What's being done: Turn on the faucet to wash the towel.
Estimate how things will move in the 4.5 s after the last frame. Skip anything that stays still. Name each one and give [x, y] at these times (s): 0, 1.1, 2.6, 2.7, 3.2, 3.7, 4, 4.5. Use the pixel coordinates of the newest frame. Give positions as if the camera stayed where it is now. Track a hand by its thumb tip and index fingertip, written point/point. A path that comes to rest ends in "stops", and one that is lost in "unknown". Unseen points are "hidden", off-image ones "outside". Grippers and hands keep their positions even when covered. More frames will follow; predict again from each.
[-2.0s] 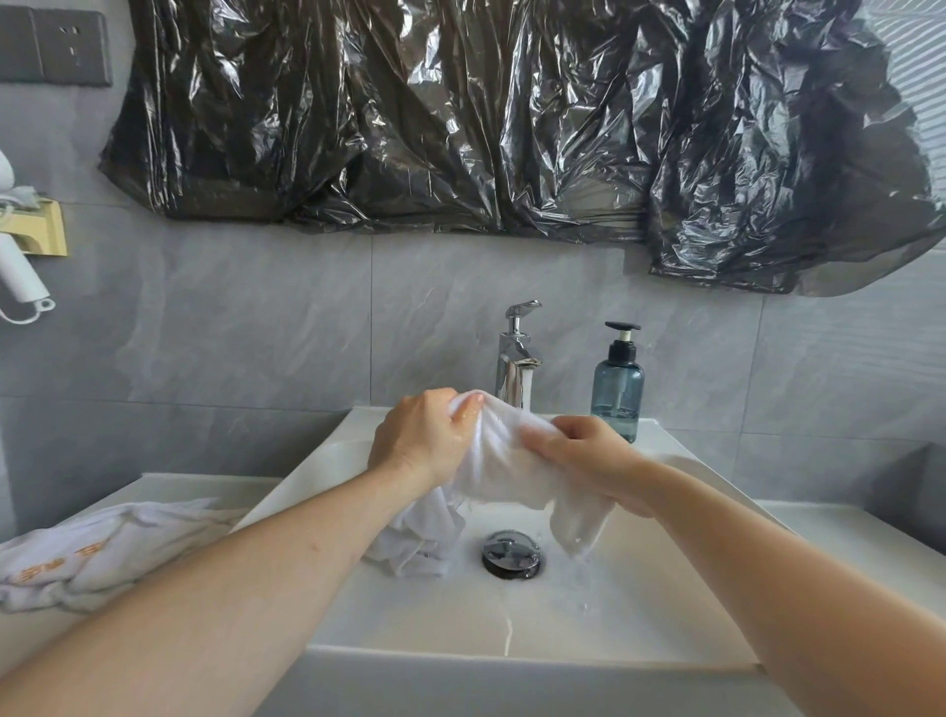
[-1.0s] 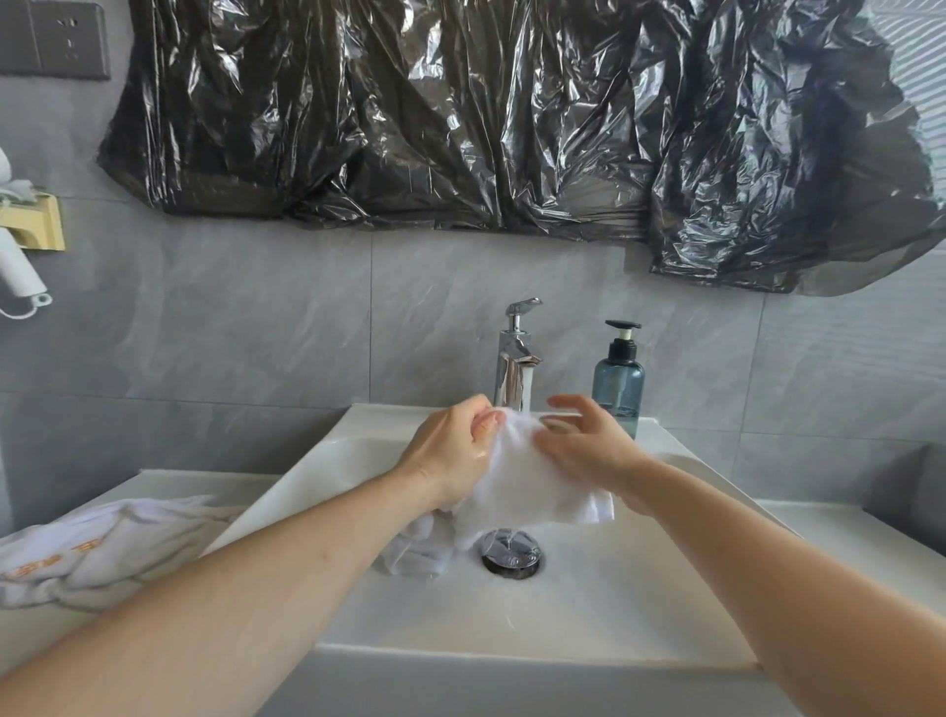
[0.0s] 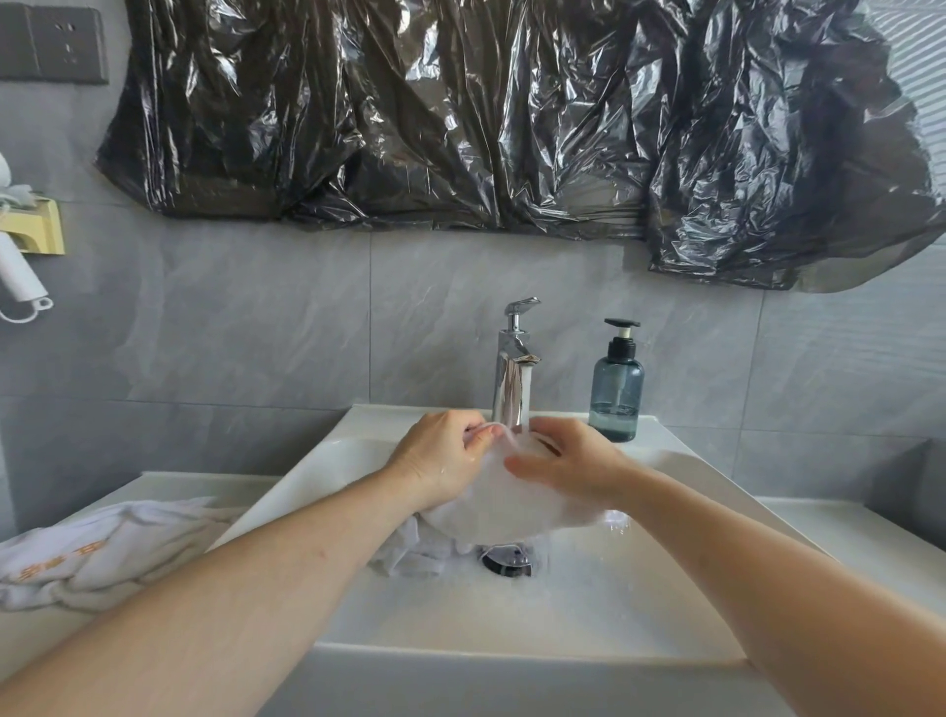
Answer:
wet white towel: [492, 500] [521, 473] [502, 476] [505, 487] [505, 492] [544, 508] [557, 508] [542, 481]
left hand: [499, 421]/[470, 451] [489, 461]/[493, 448] [492, 513]/[467, 470] [473, 510]/[462, 471] [488, 424]/[465, 442] [487, 481]/[484, 465] [467, 465]/[463, 452] [512, 386]/[525, 400]
right hand: [505, 458]/[520, 451] [560, 425]/[575, 449] [561, 431]/[569, 448] [571, 443]/[568, 456] [526, 482]/[540, 496] [611, 456]/[585, 441] [634, 451]/[609, 431] [533, 493]/[556, 448]

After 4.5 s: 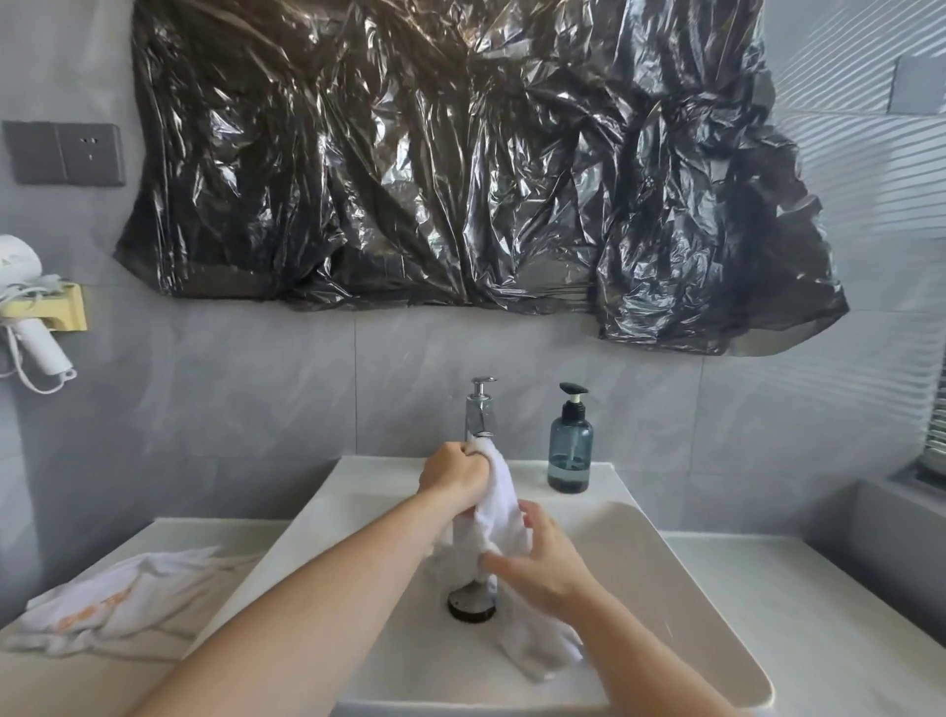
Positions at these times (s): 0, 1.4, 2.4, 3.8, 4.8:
wet white towel: [495, 540] [490, 492] [517, 515] [475, 517] [479, 512]
left hand: [472, 454]/[485, 463] [398, 347]/[406, 371] [415, 564]/[403, 514] [449, 488]/[454, 481] [472, 459]/[464, 463]
right hand: [482, 556]/[509, 510] [490, 525]/[489, 510] [510, 462]/[521, 455] [470, 497]/[484, 474] [469, 494]/[478, 470]

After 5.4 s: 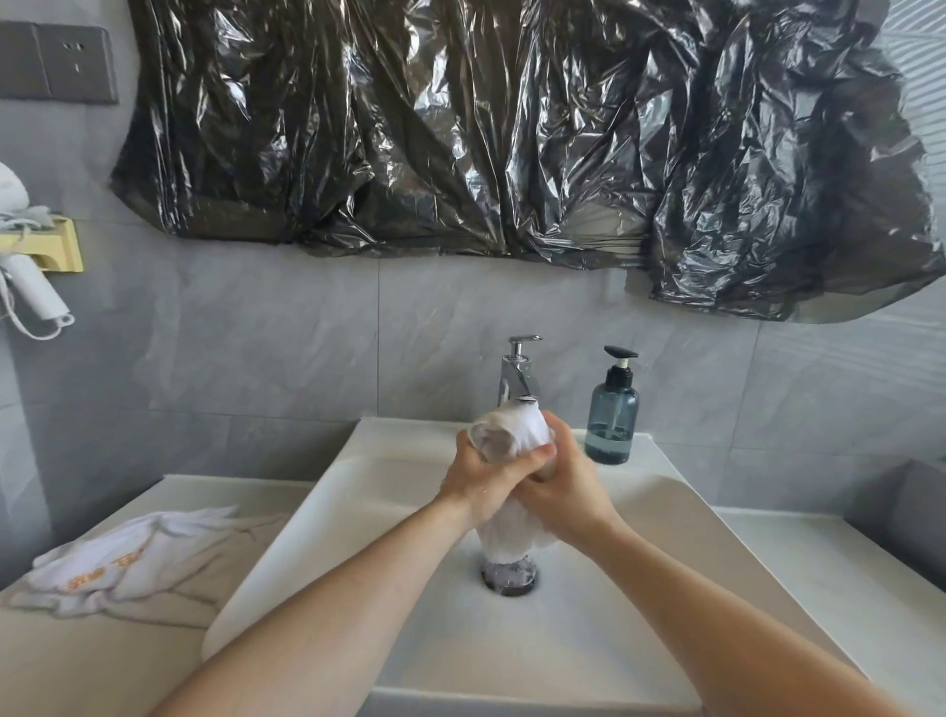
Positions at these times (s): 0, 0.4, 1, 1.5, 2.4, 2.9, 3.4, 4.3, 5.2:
wet white towel: [511, 480] [501, 462] [512, 463] [512, 460] [518, 474] [513, 471] [524, 470] [519, 483] [523, 479]
left hand: [552, 446]/[513, 436] [505, 438]/[493, 441] [528, 453]/[485, 436] [518, 429]/[484, 433] [520, 440]/[522, 443] [500, 437]/[483, 440] [524, 426]/[505, 440] [502, 431]/[506, 435] [505, 390]/[486, 371]
right hand: [503, 472]/[524, 420] [484, 515]/[523, 438] [518, 509]/[533, 433] [530, 501]/[530, 448] [534, 486]/[521, 467] [505, 529]/[529, 427] [531, 492]/[521, 473] [539, 502]/[515, 477] [524, 513]/[528, 475]

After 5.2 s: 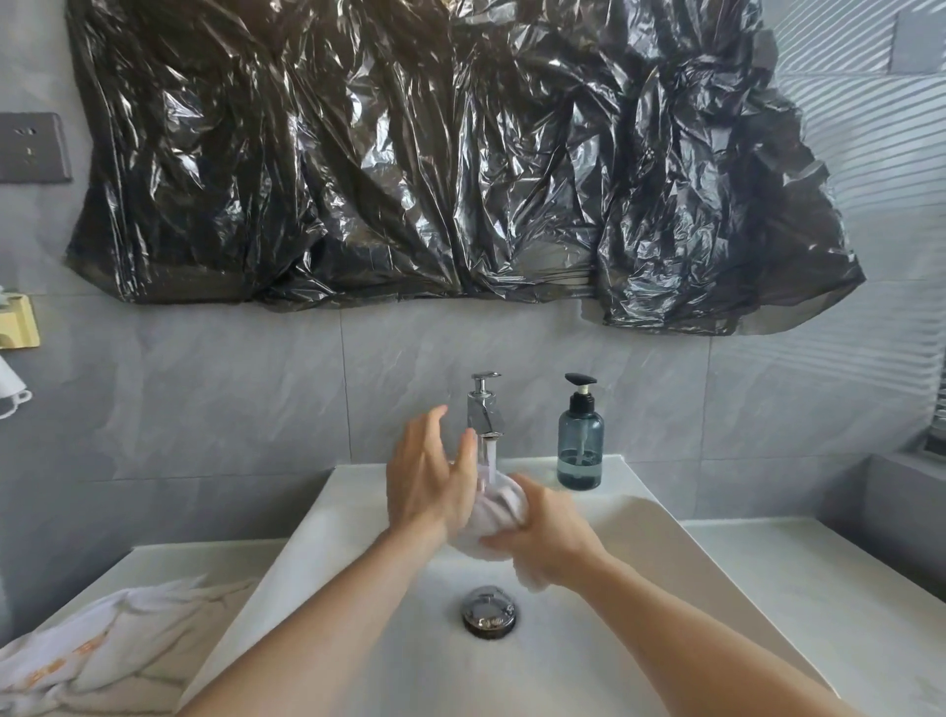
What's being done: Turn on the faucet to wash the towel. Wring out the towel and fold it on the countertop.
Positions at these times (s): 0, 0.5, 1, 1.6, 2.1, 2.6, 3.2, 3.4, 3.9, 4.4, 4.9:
wet white towel: [495, 514] [482, 533] [536, 613] [605, 505] [562, 678] [578, 563] [500, 494] [495, 465] [511, 520] [485, 493] [505, 527]
left hand: [468, 428]/[450, 409] [506, 405]/[516, 397] [434, 625]/[434, 574] [558, 639]/[521, 525] [523, 652]/[499, 660] [548, 586]/[522, 518] [494, 375]/[519, 373] [495, 334]/[531, 319] [442, 625]/[442, 504] [492, 460]/[492, 460] [459, 472]/[454, 507]
right hand: [498, 549]/[500, 510] [472, 559]/[495, 513] [508, 481]/[521, 516] [588, 334]/[583, 364] outside/[649, 670] [599, 484]/[579, 476] [505, 554]/[546, 495] [453, 559]/[466, 523] [501, 447]/[494, 434] [479, 501]/[483, 417] [496, 580]/[487, 525]

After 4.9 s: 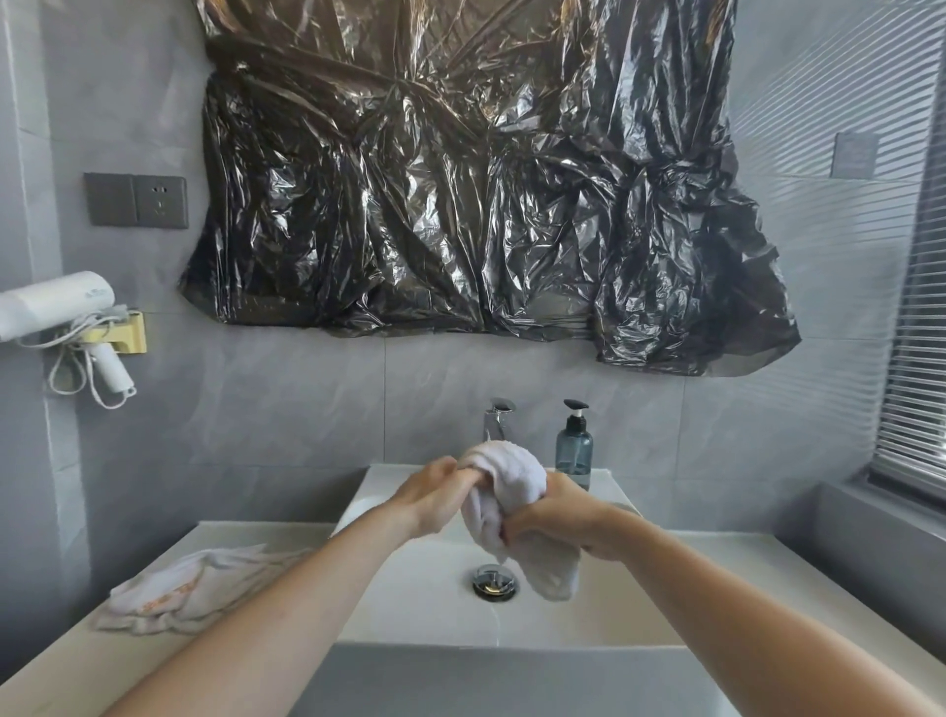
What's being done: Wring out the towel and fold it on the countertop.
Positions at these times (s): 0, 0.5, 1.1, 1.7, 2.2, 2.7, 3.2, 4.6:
wet white towel: [513, 506] [507, 558] [502, 521] [528, 493] [509, 508] [509, 518] [532, 491] [513, 504]
left hand: [484, 465]/[477, 491] [484, 551]/[525, 485] [484, 523]/[470, 520] [493, 523]/[506, 449] [468, 494]/[486, 467] [475, 526]/[480, 521] [484, 512]/[512, 448] [466, 519]/[493, 463]
right hand: [506, 539]/[499, 506] [473, 554]/[469, 554] [506, 540]/[514, 532] [533, 530]/[539, 512] [480, 546]/[497, 530] [514, 531]/[513, 528] [511, 529]/[525, 513] [512, 551]/[522, 530]

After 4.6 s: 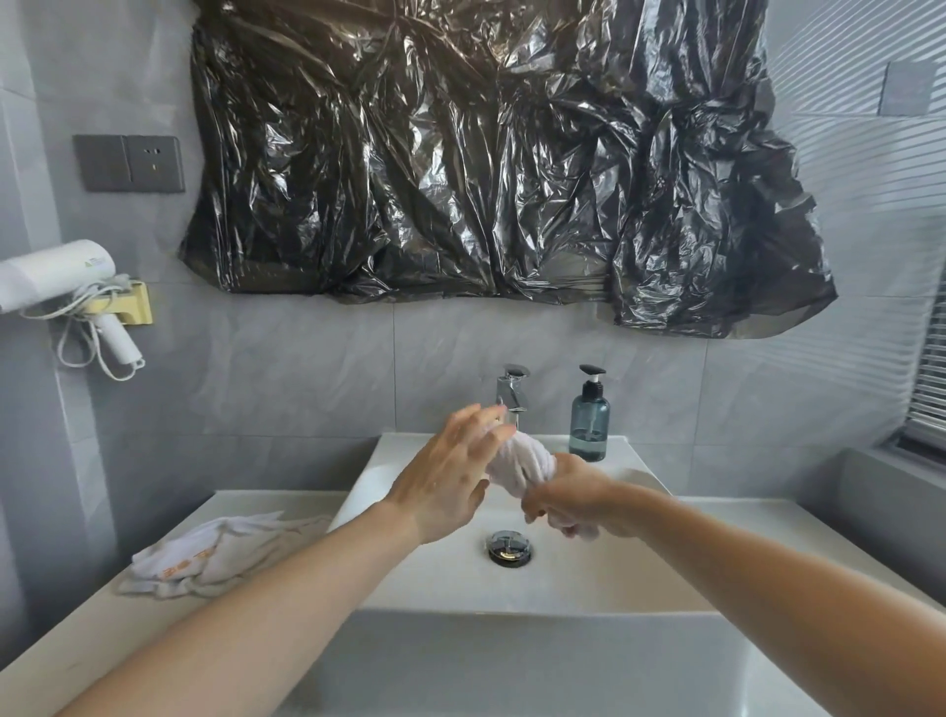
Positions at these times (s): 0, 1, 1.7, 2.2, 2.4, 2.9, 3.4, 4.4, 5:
wet white towel: [529, 470] [502, 496] [508, 492] [512, 511] [510, 513] [527, 567] outside [463, 651] [522, 671]
left hand: [481, 485]/[508, 428] [463, 489]/[485, 462] [466, 496]/[484, 477] [480, 515]/[487, 504] [488, 543]/[483, 502] [484, 565]/[467, 535] [435, 696]/[409, 692] [336, 594]/[316, 616] [398, 483]/[373, 506]
right hand: [529, 518]/[538, 497] [505, 516]/[510, 502] [516, 513]/[513, 484] [538, 515]/[523, 486] [537, 528]/[533, 497] [550, 627]/[541, 561] [559, 689]/outside [708, 583]/[671, 584] [773, 649]/[756, 679]

